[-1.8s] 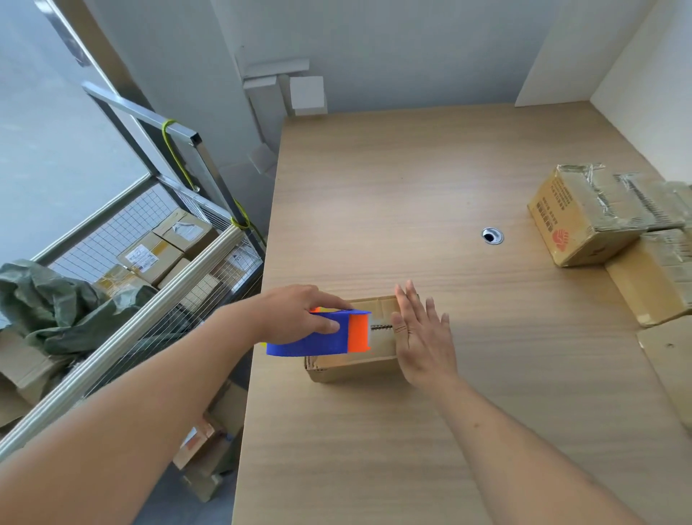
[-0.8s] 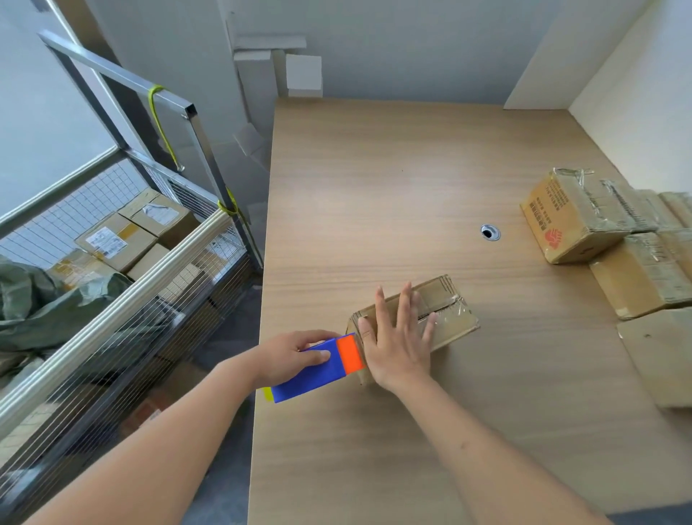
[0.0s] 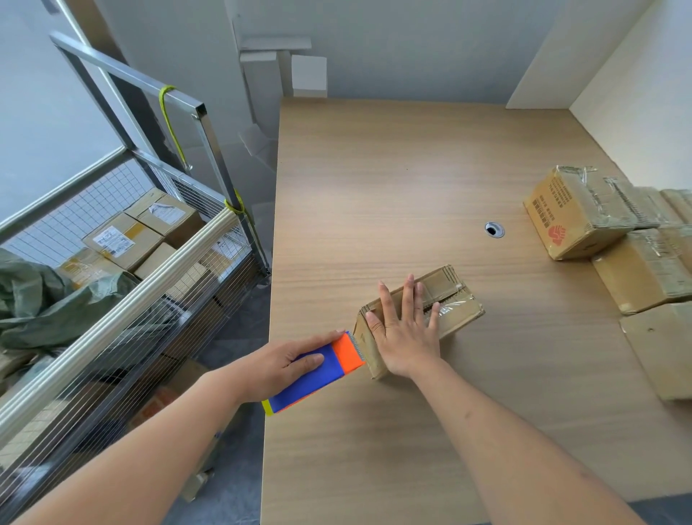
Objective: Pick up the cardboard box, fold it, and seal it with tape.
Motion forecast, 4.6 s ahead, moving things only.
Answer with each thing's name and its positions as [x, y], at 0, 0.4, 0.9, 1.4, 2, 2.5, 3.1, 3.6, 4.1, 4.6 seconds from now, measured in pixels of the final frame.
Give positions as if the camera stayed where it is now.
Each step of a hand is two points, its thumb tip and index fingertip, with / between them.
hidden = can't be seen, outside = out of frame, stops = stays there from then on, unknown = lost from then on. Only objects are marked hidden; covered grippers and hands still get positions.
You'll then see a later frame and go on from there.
small taped cardboard box: [417, 319] [417, 320] [410, 312] [395, 322] [395, 322] [395, 322] [395, 322] [386, 315] stops
blue and orange tape dispenser: [311, 372] [308, 389] [306, 360] [343, 375] [391, 391] [343, 417] [347, 389] [349, 395] [339, 405] [324, 408]
left hand: [321, 354]/[337, 329] [331, 354]/[344, 341] [316, 354]/[337, 316] [339, 389]/[364, 325] [387, 397]/[414, 344] [348, 405]/[379, 363] [356, 375]/[383, 342] [351, 385]/[376, 347] [353, 383]/[361, 353] [338, 379]/[345, 358]
right hand: [371, 312]/[385, 280] [371, 314]/[385, 283] [386, 369]/[365, 313] [381, 354]/[370, 346] [422, 355]/[423, 357] [467, 357]/[467, 362] [446, 346]/[438, 340] [406, 354]/[397, 320] [403, 353]/[396, 317] [386, 361]/[393, 319]

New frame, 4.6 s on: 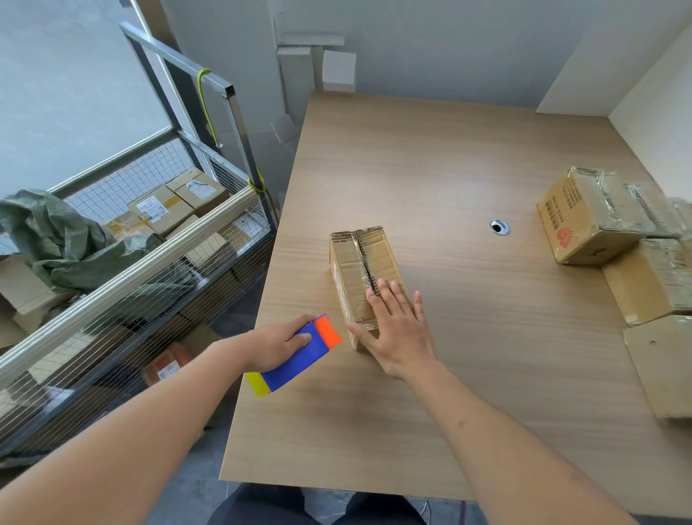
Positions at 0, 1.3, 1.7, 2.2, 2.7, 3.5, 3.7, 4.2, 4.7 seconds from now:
small taped cardboard box: [368, 286] [358, 280] [357, 285] [357, 285] [357, 285] [357, 285] [357, 285] [353, 278] [352, 277]
blue and orange tape dispenser: [292, 356] [282, 311] [293, 308] [305, 312] [312, 326] [276, 327] [282, 327] [289, 339] [290, 348]
left hand: [308, 332]/[320, 317] [281, 312]/[304, 272] [289, 313]/[316, 270] [304, 315]/[332, 272] [313, 322]/[344, 282] [289, 316]/[317, 294] [293, 315]/[321, 293] [288, 328]/[315, 303] [305, 323]/[320, 314]
right hand: [354, 321]/[370, 288] [362, 333]/[335, 296] [336, 285]/[330, 295] [341, 286]/[349, 285] [360, 299]/[360, 303] [395, 321]/[393, 330] [393, 317]/[393, 316] [351, 310]/[359, 279] [348, 309]/[358, 277]

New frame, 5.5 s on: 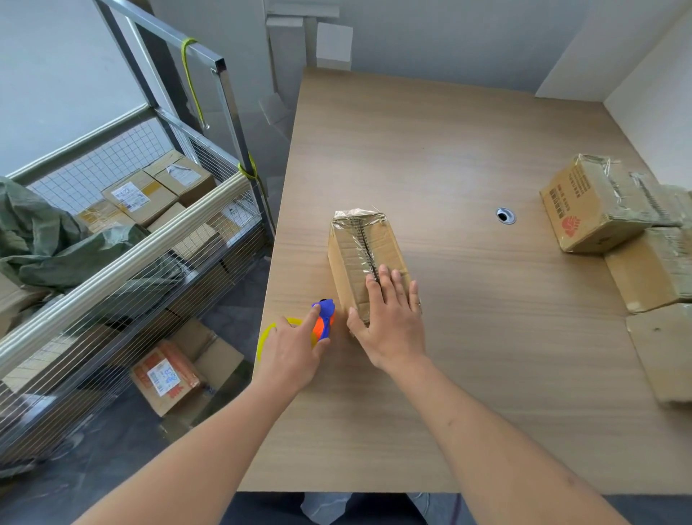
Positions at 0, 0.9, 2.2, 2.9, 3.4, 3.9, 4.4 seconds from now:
small taped cardboard box: [368, 271] [379, 281] [412, 310] stops
left hand: [326, 337]/[315, 302] [357, 315]/[364, 291] [394, 371]/[397, 322] [414, 375]/[396, 322] [434, 377]/[405, 315] [420, 372]/[403, 316] [419, 368]/[403, 314]
right hand: [353, 308]/[372, 275] [367, 356]/[383, 281] [415, 371]/[413, 328] [453, 368]/[454, 337] [443, 379]/[454, 343] [440, 368]/[450, 332] [451, 368]/[445, 336]

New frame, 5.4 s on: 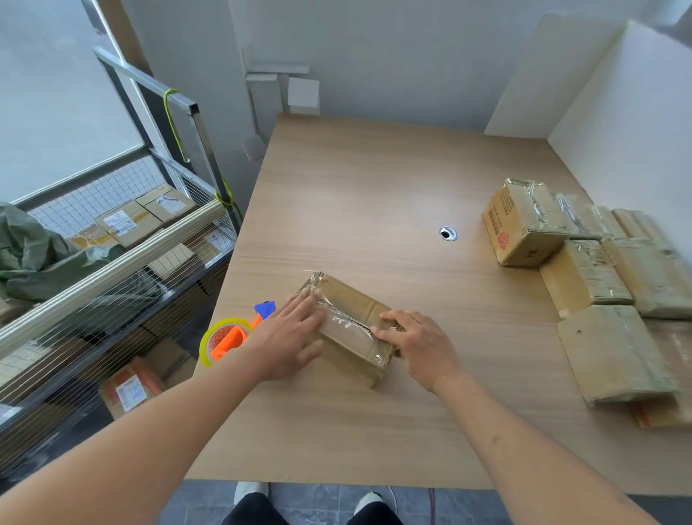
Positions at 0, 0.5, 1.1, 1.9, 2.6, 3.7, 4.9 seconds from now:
small taped cardboard box: [346, 328] [347, 314] [341, 296] [334, 290] [333, 289] [338, 293] [331, 286]
left hand: [324, 338]/[328, 301] [322, 338]/[324, 310] [325, 346]/[331, 322] [324, 334]/[326, 316] [320, 337]/[327, 316] [330, 340]/[340, 318] [293, 324]/[323, 285]
right hand: [402, 349]/[372, 330] [368, 343]/[350, 319] [351, 318]/[354, 282] [342, 336]/[340, 299] [348, 334]/[342, 299] [369, 330]/[385, 302] [320, 326]/[358, 294]

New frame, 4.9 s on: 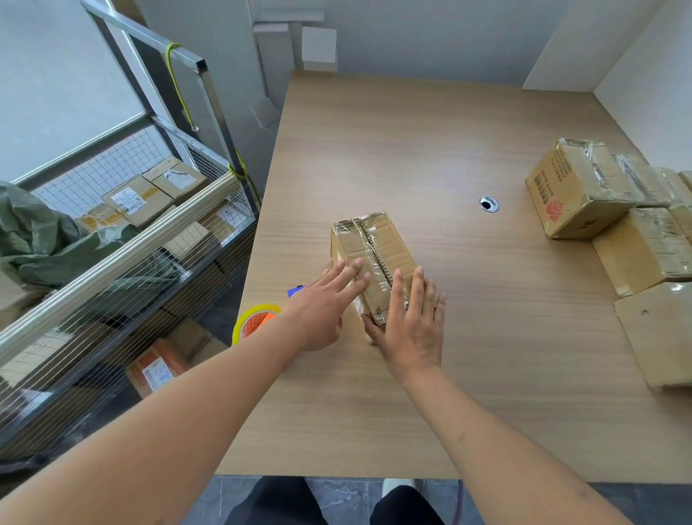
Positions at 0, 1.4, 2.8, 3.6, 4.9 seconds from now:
small taped cardboard box: [375, 268] [381, 286] [390, 283] [416, 255] outside
left hand: [335, 311]/[367, 268] [372, 337]/[368, 281] [374, 332]/[373, 282] [366, 240]/[369, 209] outside
right hand: [365, 314]/[405, 277] [408, 333]/[416, 291] [398, 312]/[418, 278] [380, 262]/[424, 224] outside

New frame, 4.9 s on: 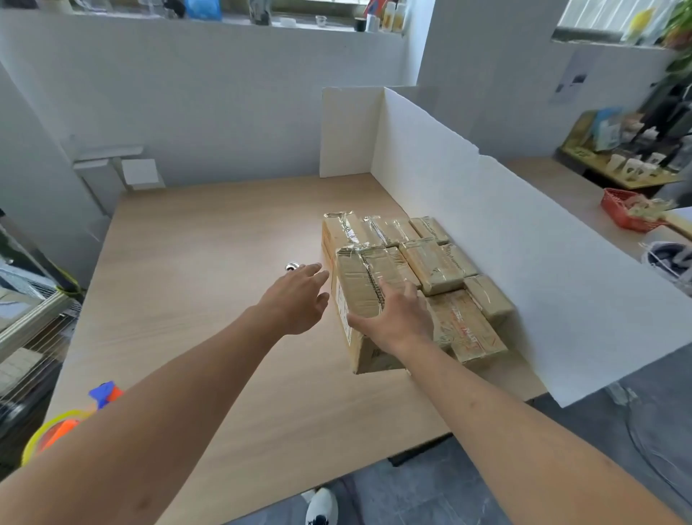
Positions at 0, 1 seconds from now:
small taped cardboard box: [374, 307] [365, 280]
right hand: [345, 315]/[381, 280] [350, 299]/[370, 274]

